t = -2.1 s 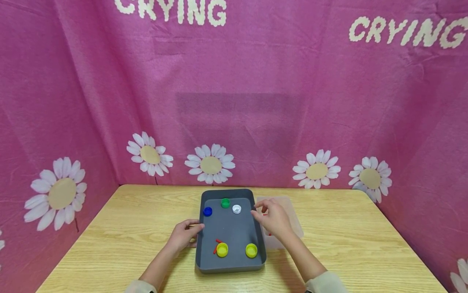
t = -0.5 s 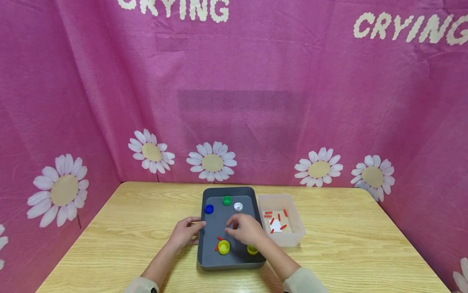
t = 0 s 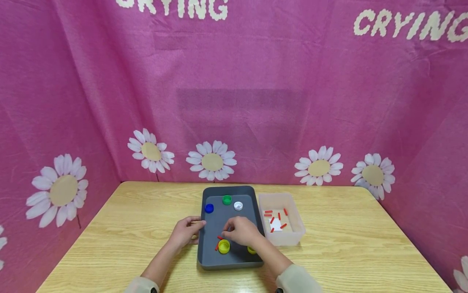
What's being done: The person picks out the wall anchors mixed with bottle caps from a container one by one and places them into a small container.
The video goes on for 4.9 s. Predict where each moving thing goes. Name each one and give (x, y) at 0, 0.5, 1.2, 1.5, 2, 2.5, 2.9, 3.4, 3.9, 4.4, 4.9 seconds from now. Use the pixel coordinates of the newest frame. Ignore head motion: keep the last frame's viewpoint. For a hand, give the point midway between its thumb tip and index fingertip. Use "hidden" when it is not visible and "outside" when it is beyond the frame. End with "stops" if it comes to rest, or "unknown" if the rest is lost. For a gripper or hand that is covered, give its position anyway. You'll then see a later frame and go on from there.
red wall anchor: (220, 238) (220, 238) (220, 237) (222, 235) (223, 235) (226, 230) (228, 224) (236, 215) (252, 210) (270, 209) (272, 212)
right hand: (226, 230) (224, 232) (226, 233) (229, 232) (230, 231) (232, 227) (234, 222) (241, 214) (258, 208) (275, 208) (277, 210)

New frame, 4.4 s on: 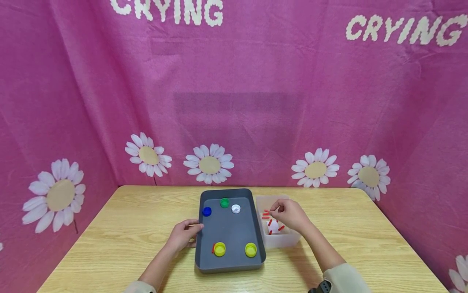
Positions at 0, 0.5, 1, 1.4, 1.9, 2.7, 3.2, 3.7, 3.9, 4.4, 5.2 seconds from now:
red wall anchor: (268, 211) (269, 214) (268, 213) (269, 213) (268, 230) stops
right hand: (272, 210) (275, 212) (274, 212) (273, 212) (273, 211) (252, 216) (236, 225) (222, 237) (219, 240) (217, 246) (216, 245)

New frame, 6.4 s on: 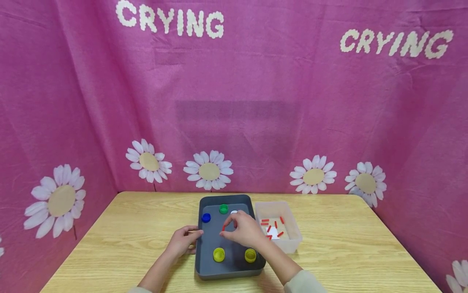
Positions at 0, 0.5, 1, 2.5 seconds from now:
red wall anchor: (222, 230) (235, 221) (250, 215) (264, 221)
right hand: (226, 227) (238, 219) (252, 214) (265, 219)

